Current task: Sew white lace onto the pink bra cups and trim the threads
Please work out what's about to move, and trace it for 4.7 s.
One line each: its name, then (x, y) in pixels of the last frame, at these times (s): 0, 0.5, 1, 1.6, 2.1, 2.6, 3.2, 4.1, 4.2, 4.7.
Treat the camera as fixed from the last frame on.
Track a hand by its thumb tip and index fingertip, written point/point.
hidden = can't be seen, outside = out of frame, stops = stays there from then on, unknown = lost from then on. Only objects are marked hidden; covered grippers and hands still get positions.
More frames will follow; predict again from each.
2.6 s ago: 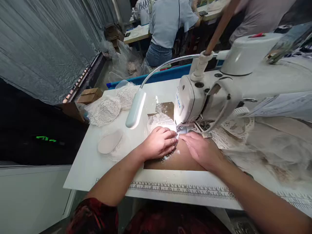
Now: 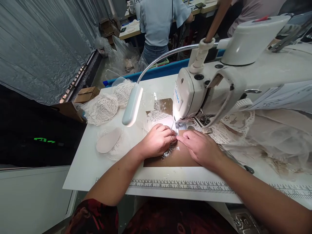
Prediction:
pink bra cup with white lace: (160, 124) (161, 124) (160, 123) (158, 121) (153, 121) (149, 117) stops
pink bra cup with white lace: (109, 141) (109, 141) (109, 141) (109, 141) (109, 141) (112, 146) (173, 154) (172, 152) (171, 151) (168, 148)
left hand: (173, 141)/(177, 140) (175, 137)/(178, 131) (176, 142)/(178, 139) (171, 134)/(174, 130) (161, 127)/(161, 120) (104, 148)/(102, 148) (171, 137)/(168, 139) (177, 146)/(177, 131) (177, 145)/(177, 130) (170, 142)/(177, 133)
right hand: (189, 142)/(177, 138) (191, 138)/(180, 134) (190, 140)/(179, 137) (190, 138)/(178, 133) (187, 138)/(178, 133) (186, 139)/(178, 134) (187, 148)/(185, 152) (183, 142)/(179, 135) (183, 142)/(179, 135) (186, 137)/(181, 136)

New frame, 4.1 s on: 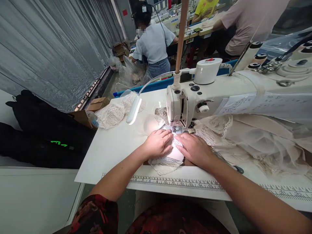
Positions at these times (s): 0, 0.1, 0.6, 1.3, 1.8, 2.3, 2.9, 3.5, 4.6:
pink bra cup with white lace: (169, 153) (168, 153) (166, 149) (164, 149) (163, 145) (163, 144) (162, 137) (161, 134) (161, 131)
left hand: (173, 147)/(174, 135) (172, 146)/(173, 134) (167, 144)/(173, 136) (172, 149)/(175, 140) (170, 142)/(175, 137) (169, 142)/(175, 136) (166, 137)/(173, 132) (170, 147)/(172, 140) (168, 144)/(173, 139)
right hand: (178, 144)/(175, 139) (178, 144)/(175, 138) (180, 140)/(177, 139) (184, 142)/(176, 142) (183, 141)/(176, 140) (183, 140)/(176, 138) (183, 140)/(176, 138) (185, 140)/(175, 137) (184, 144)/(174, 141)

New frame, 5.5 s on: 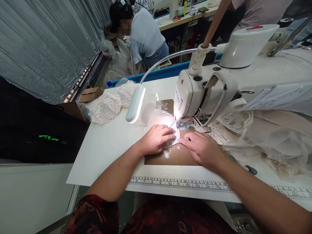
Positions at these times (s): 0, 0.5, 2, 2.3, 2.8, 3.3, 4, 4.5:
pink bra cup with white lace: (163, 127) (163, 127) (161, 122) (159, 120) (159, 124) (161, 134) (162, 132) (158, 127)
left hand: (169, 141)/(176, 138) (168, 141)/(178, 142) (170, 136)/(178, 133) (169, 134)/(177, 129) (173, 139)/(172, 129) (176, 141)/(179, 135) (178, 141)/(179, 134) (170, 136)/(177, 129)
right hand: (189, 143)/(179, 141) (189, 147)/(180, 146) (190, 138)/(180, 135) (190, 137)/(181, 135) (190, 140)/(180, 136) (187, 148)/(182, 147) (188, 146)/(182, 144) (187, 141)/(179, 137)

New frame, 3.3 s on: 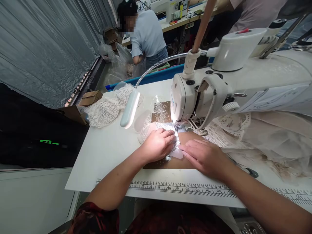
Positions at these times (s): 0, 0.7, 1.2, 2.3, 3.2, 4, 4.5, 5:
pink bra cup with white lace: (159, 137) (160, 135) (156, 130) (146, 126) (159, 152) (164, 170) (165, 168) (165, 170)
dark thread snips: (246, 170) (246, 170) (246, 170) hidden hidden (184, 146) (186, 150) (186, 151)
left hand: (175, 144)/(177, 137) (176, 144)/(177, 136) (169, 139)/(175, 132) (157, 130)/(160, 129) (157, 144)/(159, 139) (171, 155)/(170, 153) (171, 152)/(174, 150) (172, 156)/(177, 153)
right hand: (185, 151)/(181, 149) (187, 149)/(181, 147) (185, 144)/(177, 139) (218, 169)/(209, 159) (234, 172)/(214, 155) (174, 148)/(174, 148) (180, 153)/(174, 146) (180, 154)/(176, 151)

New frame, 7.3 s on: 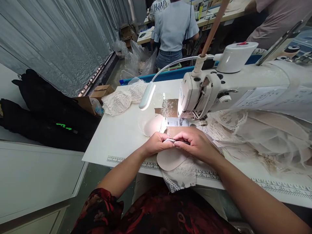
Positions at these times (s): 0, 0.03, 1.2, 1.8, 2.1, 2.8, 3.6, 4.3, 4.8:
pink bra cup with white lace: (154, 125) (154, 125) (159, 143) (158, 151) (158, 151) (161, 151) stops
pink bra cup with white lace: (174, 159) (174, 159) (185, 163) (178, 161) (180, 160) (182, 159) (188, 166) stops
dark thread snips: (181, 141) (181, 141) (185, 141) (181, 136) (180, 136) (180, 136) (179, 136) (181, 132) (175, 136)
left hand: (178, 146)/(173, 149) (178, 145)/(173, 149) (166, 129)/(160, 132) (172, 140)/(170, 139) (172, 139)/(171, 141) (174, 139)/(171, 143) (169, 141)/(171, 133) (171, 138)/(172, 138) (173, 138)/(173, 138)
right hand: (175, 142)/(172, 143) (174, 141)/(172, 143) (175, 141)/(175, 139) (174, 137)/(173, 140) (178, 136)/(173, 134) (175, 136)/(174, 138) (172, 137)/(173, 140) (178, 134)/(175, 130) (174, 139)/(171, 137)

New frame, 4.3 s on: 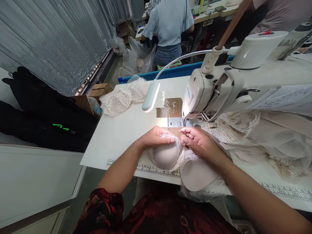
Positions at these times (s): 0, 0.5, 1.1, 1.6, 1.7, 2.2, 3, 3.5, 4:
dark thread snips: (186, 134) (180, 139) (180, 141) (184, 141) (184, 141) (181, 142) (182, 140) (185, 139) (185, 140)
left hand: (176, 141)/(176, 140) (178, 141)/(177, 141) (180, 146)/(174, 148) (176, 145)/(177, 143) (174, 143)/(173, 143) (177, 144)/(174, 147) (176, 141)/(174, 142) (179, 147)/(179, 136) (178, 140)/(178, 141)
right hand: (184, 136)/(179, 132) (179, 142)/(176, 140) (177, 143)/(175, 143) (178, 143)/(176, 141) (179, 143)/(176, 141) (178, 143)/(175, 142) (180, 144)/(175, 133) (179, 142)/(176, 137) (183, 136)/(177, 136)

